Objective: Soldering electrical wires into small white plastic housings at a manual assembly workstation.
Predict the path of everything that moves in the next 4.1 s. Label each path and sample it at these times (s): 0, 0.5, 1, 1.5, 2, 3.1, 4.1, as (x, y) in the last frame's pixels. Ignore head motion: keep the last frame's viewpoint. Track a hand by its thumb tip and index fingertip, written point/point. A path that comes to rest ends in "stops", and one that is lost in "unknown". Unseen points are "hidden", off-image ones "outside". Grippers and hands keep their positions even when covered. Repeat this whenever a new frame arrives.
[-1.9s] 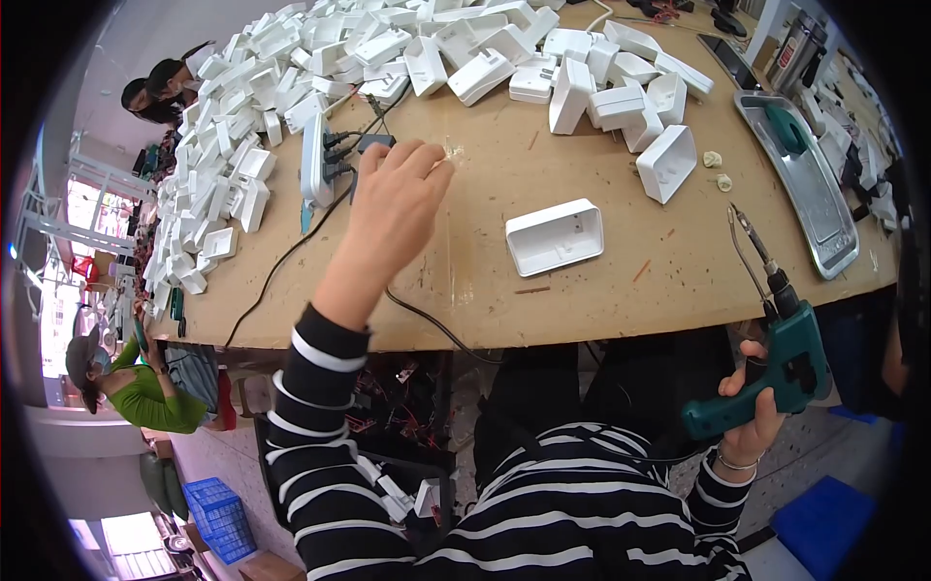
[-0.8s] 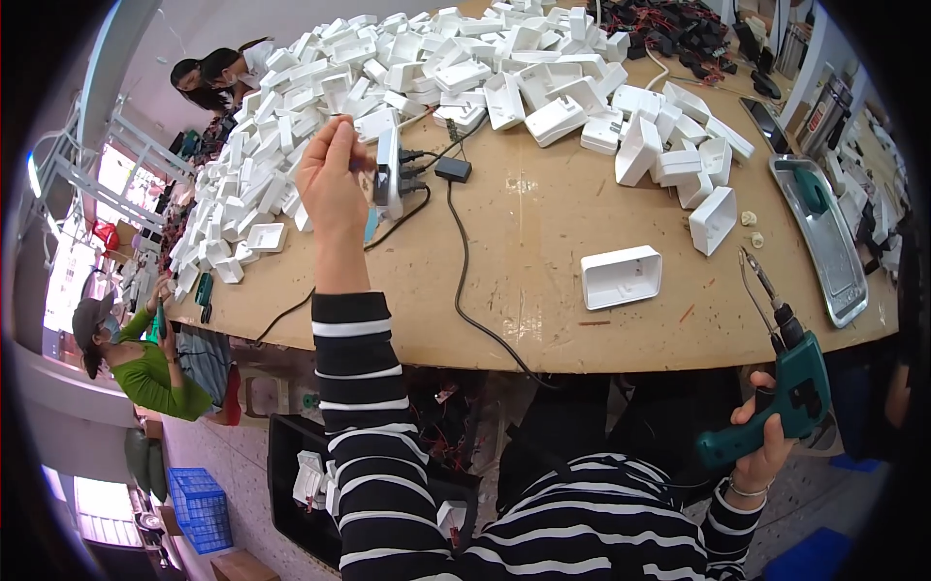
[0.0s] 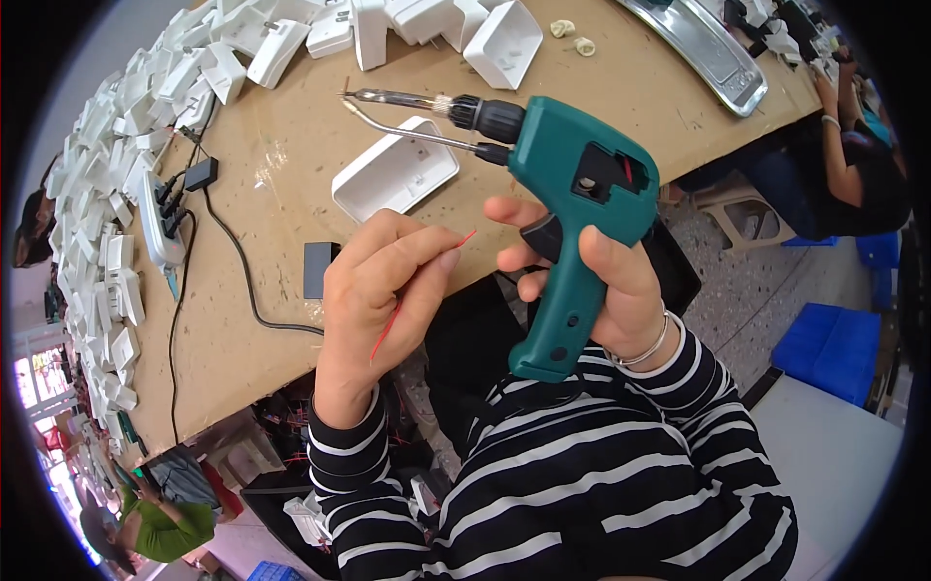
green soldering gun: (582, 174) (583, 178) (576, 206) (590, 178) (574, 184) (682, 276) (635, 262)
black module with red wires: (320, 270) (332, 268) (334, 277) (340, 275) (341, 275) (319, 278) (320, 274)
left hand: (442, 257)/(452, 242) (454, 292)/(462, 283) (463, 302)/(473, 290) (466, 281)/(471, 265) (473, 284)/(479, 270) (407, 190)/(399, 179) (405, 184)/(400, 177)
right hand: (595, 218)/(526, 170) (524, 280)/(517, 165) (494, 284)/(492, 232) (524, 264)/(524, 182) (520, 262)/(519, 200) (634, 344)/(626, 271) (590, 327)/(590, 257)

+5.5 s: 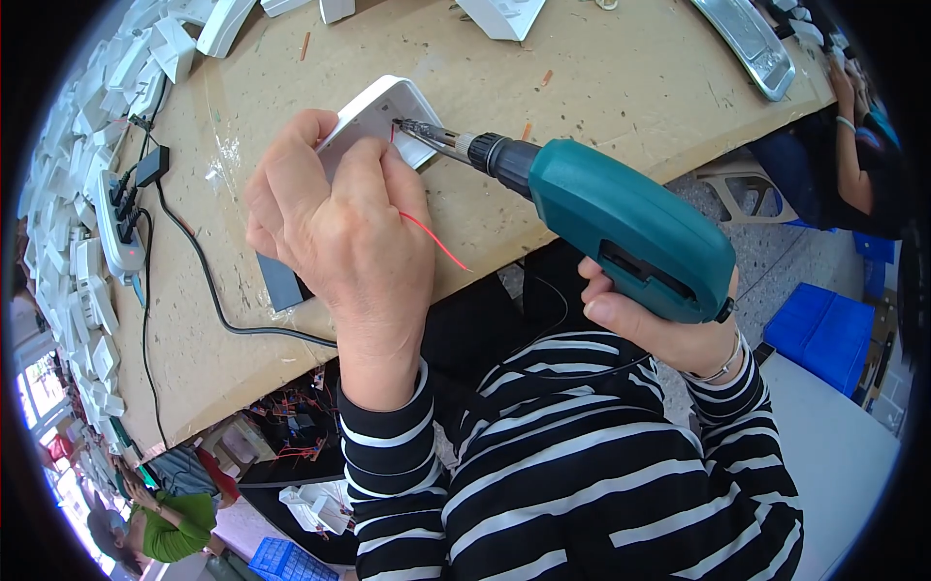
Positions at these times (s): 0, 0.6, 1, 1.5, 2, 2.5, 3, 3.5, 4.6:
green soldering gun: (633, 229) (633, 234) (638, 234) (636, 237) (682, 262) (717, 258) (719, 261) (716, 254) (692, 265)
white plastic housing: (377, 128) (376, 128) (376, 128) (376, 128) (377, 126) (374, 142) (363, 153) (363, 153) (371, 130)
black module with red wires: (282, 282) (282, 282) (282, 282) (282, 283) (282, 280) (281, 303) (278, 275) (272, 278) (279, 294)
left hand: (382, 158)/(375, 151) (385, 159)/(376, 155) (384, 160)/(375, 155) (382, 157)/(375, 156) (384, 158)/(377, 158) (403, 214)/(381, 162) (434, 262)/(433, 238) (391, 183)/(385, 141) (368, 157)/(357, 153)
right hand: (587, 310)/(593, 227) (586, 314)/(594, 224) (589, 315)/(595, 251) (585, 314)/(592, 239) (611, 343)/(620, 252) (641, 345)/(657, 219) (644, 344)/(657, 228) (640, 334)/(654, 222) (628, 338)/(628, 254)

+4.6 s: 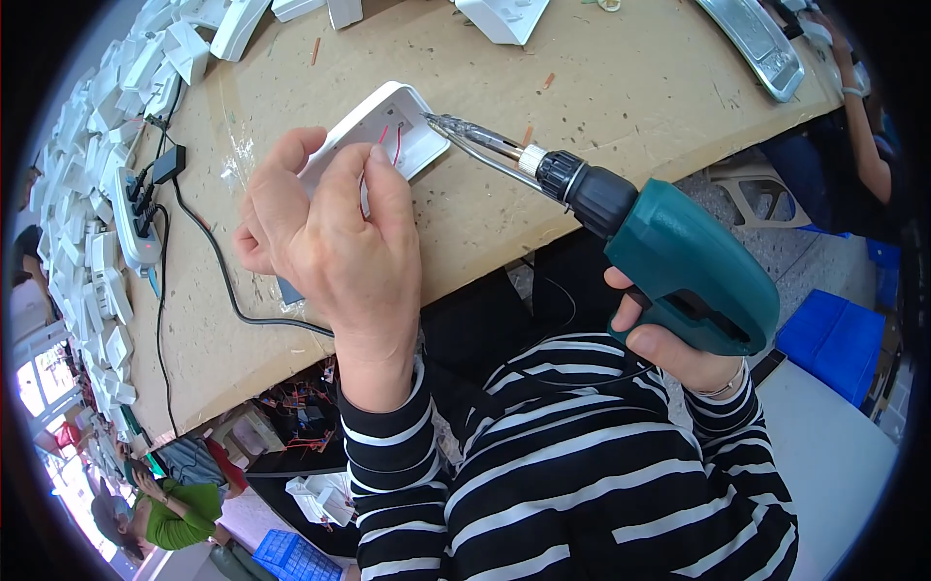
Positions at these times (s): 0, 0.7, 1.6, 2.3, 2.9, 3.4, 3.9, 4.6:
green soldering gun: (692, 267) (681, 258) (646, 230) (639, 216) (633, 215) (641, 217) (639, 224) (662, 242)
right hand: (628, 339)/(628, 256) (615, 327)/(620, 260) (590, 306)/(596, 234) (590, 294)/(594, 203) (595, 296)/(599, 189) (596, 304)/(600, 210) (588, 302)/(599, 204) (601, 313)/(618, 217)

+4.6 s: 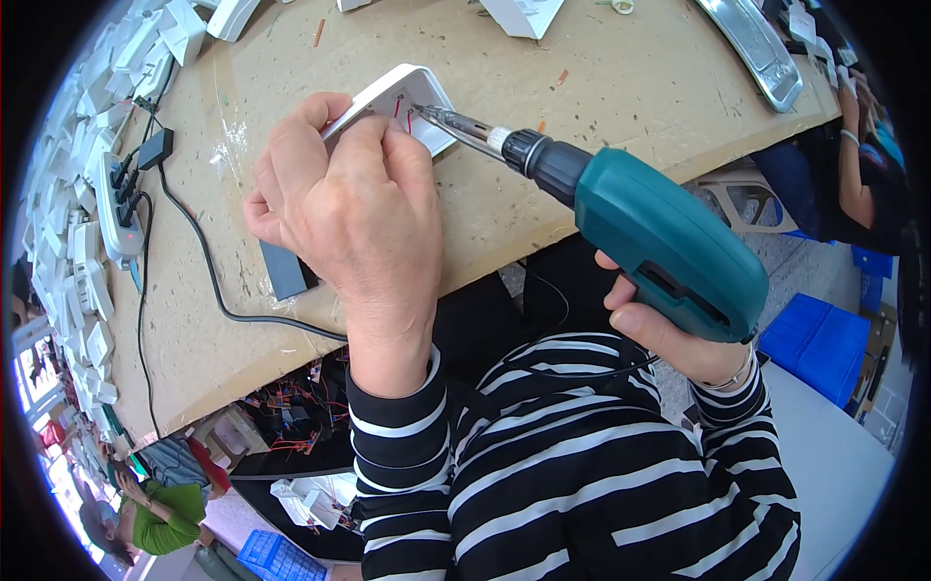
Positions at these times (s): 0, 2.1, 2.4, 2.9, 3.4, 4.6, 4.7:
green soldering gun: (671, 243) (782, 207) (811, 224) (792, 208) (788, 202) (816, 173) (809, 157)
white plastic housing: (522, 15) (522, 15) (522, 15) (436, 48) (417, 75) stops
left hand: (385, 134)/(382, 131) (265, 501)/(221, 481) (407, 140)/(380, 67) (402, 58)/outside (402, 73)/(475, 14) (193, 405)/(174, 394) (264, 444)/(229, 431)
right hand: (608, 313)/(628, 216) (745, 271)/(747, 163) (777, 262)/(785, 184) (765, 238)/(766, 177) (757, 242)/(761, 172) (790, 216)/(775, 149) (782, 204)/(766, 137)

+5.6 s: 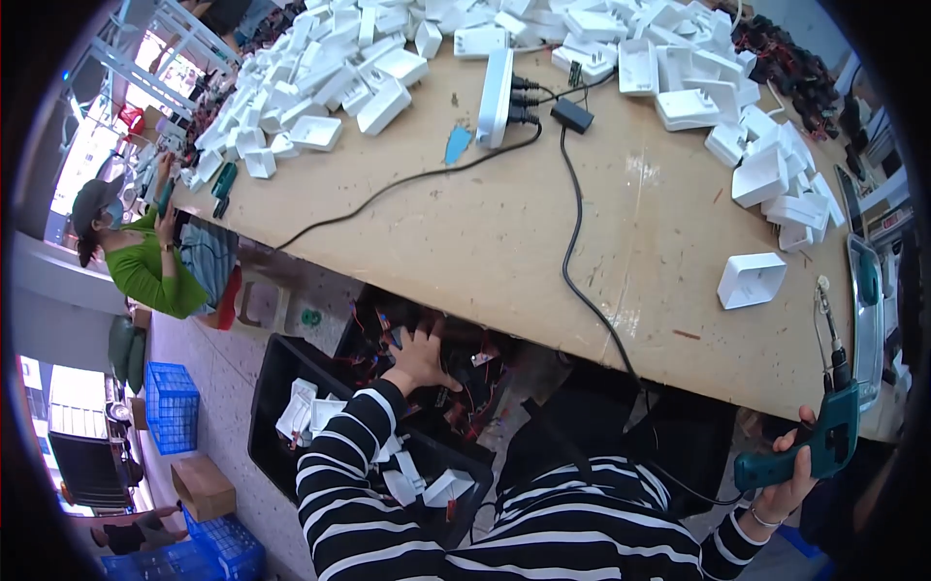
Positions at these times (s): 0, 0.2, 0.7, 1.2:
left hand: (453, 390)/(437, 315) (454, 393)/(444, 327) (443, 378)/(439, 323) (408, 355)/(396, 312)

